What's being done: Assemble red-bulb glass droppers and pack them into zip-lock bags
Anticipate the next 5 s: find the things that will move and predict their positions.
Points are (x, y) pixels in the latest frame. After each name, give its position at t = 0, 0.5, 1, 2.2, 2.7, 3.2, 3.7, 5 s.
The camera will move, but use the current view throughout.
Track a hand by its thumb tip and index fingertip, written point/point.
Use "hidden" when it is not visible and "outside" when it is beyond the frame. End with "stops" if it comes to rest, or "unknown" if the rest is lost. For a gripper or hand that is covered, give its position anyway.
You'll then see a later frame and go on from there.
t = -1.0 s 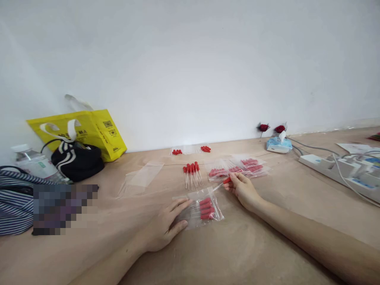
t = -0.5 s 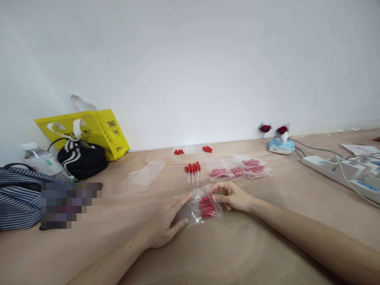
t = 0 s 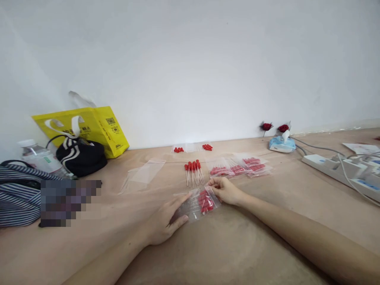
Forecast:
clear zip-lock bag: (198, 204) (201, 204) (172, 211) (168, 178) stops
clear zip-lock bag: (148, 172) (148, 172) (148, 172) (152, 160) (189, 211) (197, 208) (198, 209) (204, 204)
red-bulb glass dropper: hidden hidden hidden (197, 171) (199, 168) (230, 190) (223, 189) (210, 204)
left hand: (185, 217)/(192, 194) (188, 213)/(196, 200) (163, 225)/(173, 206) (150, 163)/(151, 165) (178, 212)/(186, 202) (196, 222)/(201, 202) (197, 221)/(202, 201) (197, 217)/(202, 204)
right hand: (204, 189)/(207, 190) (216, 186)/(217, 191) (214, 197)/(218, 204) (195, 161)/(195, 163) (198, 158)/(197, 161) (238, 169)/(239, 173) (232, 175)/(234, 177) (219, 217)/(214, 198)

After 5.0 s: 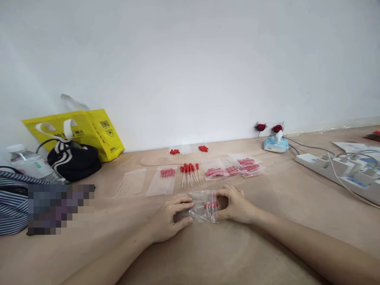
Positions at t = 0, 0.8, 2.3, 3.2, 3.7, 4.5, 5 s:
red-bulb glass dropper: (199, 173) (199, 173) (226, 185) (210, 197) (201, 205) (200, 205) hidden
red-bulb glass dropper: hidden hidden (196, 174) (196, 174) (196, 174) (225, 173) (217, 190)
left hand: (191, 220)/(197, 207) (190, 215)/(195, 206) (188, 218)/(194, 203) (189, 217)/(192, 198) (188, 218)/(193, 200) (186, 216)/(195, 205) (186, 216)/(194, 197)
right hand: (214, 219)/(209, 200) (211, 205)/(214, 208) (235, 170)/(236, 175) (218, 190)/(221, 192) (214, 181)/(214, 186) (225, 156)/(226, 157) (225, 180)/(229, 181)

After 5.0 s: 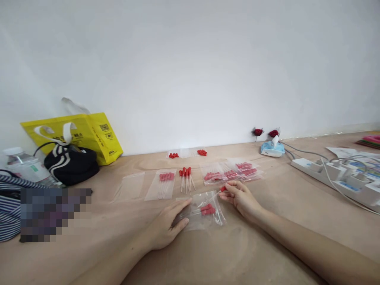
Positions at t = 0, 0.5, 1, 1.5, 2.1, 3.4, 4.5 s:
red-bulb glass dropper: (217, 194) (203, 204) hidden hidden hidden hidden hidden
red-bulb glass dropper: (192, 177) (192, 177) (192, 177) (205, 182) (227, 188) (206, 210) hidden
red-bulb glass dropper: hidden hidden hidden hidden (192, 178) (192, 178) (206, 164)
left hand: (186, 220)/(193, 201) (187, 219)/(194, 201) (187, 221)/(194, 208) (187, 222)/(194, 209) (187, 218)/(194, 207) stops
right hand: (224, 184)/(228, 185) (210, 200)/(210, 203) (197, 173)/(197, 175) unknown

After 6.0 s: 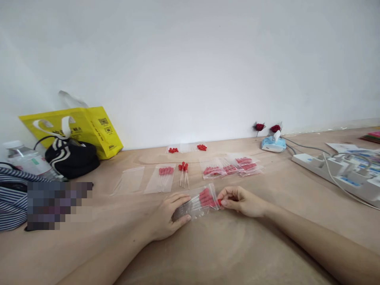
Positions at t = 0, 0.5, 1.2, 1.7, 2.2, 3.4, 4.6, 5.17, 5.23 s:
clear zip-lock bag: (197, 203) (198, 205) (207, 194) (213, 183) (207, 169) (199, 168) stops
clear zip-lock bag: (129, 180) (129, 180) (129, 180) (132, 177) (121, 197) (187, 209) (192, 201) stops
red-bulb glass dropper: (213, 204) (205, 210) hidden hidden hidden hidden hidden hidden hidden
red-bulb glass dropper: (187, 173) (187, 173) (187, 173) (187, 173) (187, 173) (188, 172) (219, 184) (202, 201) (201, 201)
left hand: (188, 217)/(193, 200) (188, 217)/(194, 200) (182, 206)/(188, 198) (138, 179)/(134, 175) (120, 202)/(121, 197) (182, 221)/(187, 206) (186, 216)/(193, 200) (187, 216)/(190, 194) (187, 216)/(190, 194)
right hand: (221, 204)/(219, 204) (216, 209)/(219, 210) (216, 173)/(223, 177) (224, 171)/(230, 169) (209, 173)/(208, 171) (185, 176)/(185, 172) (218, 180)/(220, 178) (206, 200)/(210, 202) (205, 199)/(208, 202)

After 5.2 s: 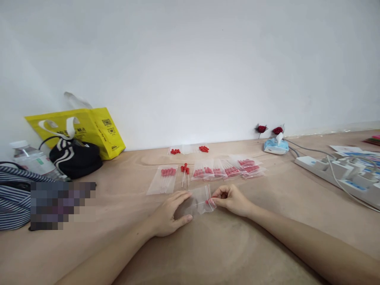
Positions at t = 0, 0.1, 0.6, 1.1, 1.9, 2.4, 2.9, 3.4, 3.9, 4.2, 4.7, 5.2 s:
red-bulb glass dropper: (205, 203) (205, 202) (198, 205) (197, 206) (198, 205) (198, 205) (200, 203) (203, 201) (201, 204) hidden hidden hidden
red-bulb glass dropper: (185, 170) (185, 170) (185, 170) (185, 170) (185, 170) (184, 172) (226, 180) (211, 189) (203, 199) hidden hidden hidden
red-bulb glass dropper: (188, 176) (188, 176) (188, 176) (188, 176) (188, 176) (188, 176) (188, 176) (188, 176) (188, 176) (188, 176) (191, 178) (225, 180)
left hand: (190, 218)/(192, 195) (190, 218)/(193, 195) (189, 213)/(194, 203) (189, 208)/(189, 212) (180, 208)/(187, 202) (176, 215)/(189, 201) unknown

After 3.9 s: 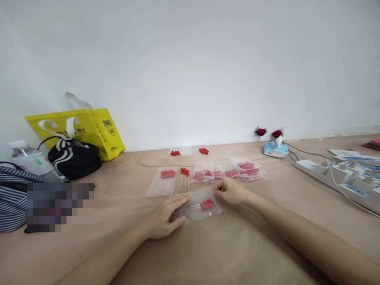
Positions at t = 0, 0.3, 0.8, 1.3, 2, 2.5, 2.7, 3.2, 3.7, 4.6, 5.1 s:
red-bulb glass dropper: (188, 178) (188, 178) (191, 181) (225, 183) (205, 200) hidden hidden hidden hidden hidden hidden
red-bulb glass dropper: (185, 177) (185, 177) (185, 177) (185, 177) (185, 177) (185, 177) (186, 177) (217, 166) (224, 185) (204, 203) hidden
left hand: (182, 219)/(191, 198) (184, 220)/(193, 202) (183, 222)/(193, 204) (183, 220)/(193, 204) (184, 222)/(192, 200) (183, 225)/(193, 206) (183, 228)/(193, 207) (183, 228)/(193, 208) (183, 225)/(193, 204) (184, 224)/(192, 200) (185, 226)/(194, 206)
right hand: (214, 193)/(218, 200) (194, 172)/(193, 176) (190, 167)/(190, 167) (232, 170)/(236, 169) (211, 196)/(215, 199) (200, 173)/(199, 174) (187, 172)/(189, 173) (217, 157)/(218, 160) (231, 173)/(234, 177) (217, 202)/(209, 203) (193, 175)/(193, 175)

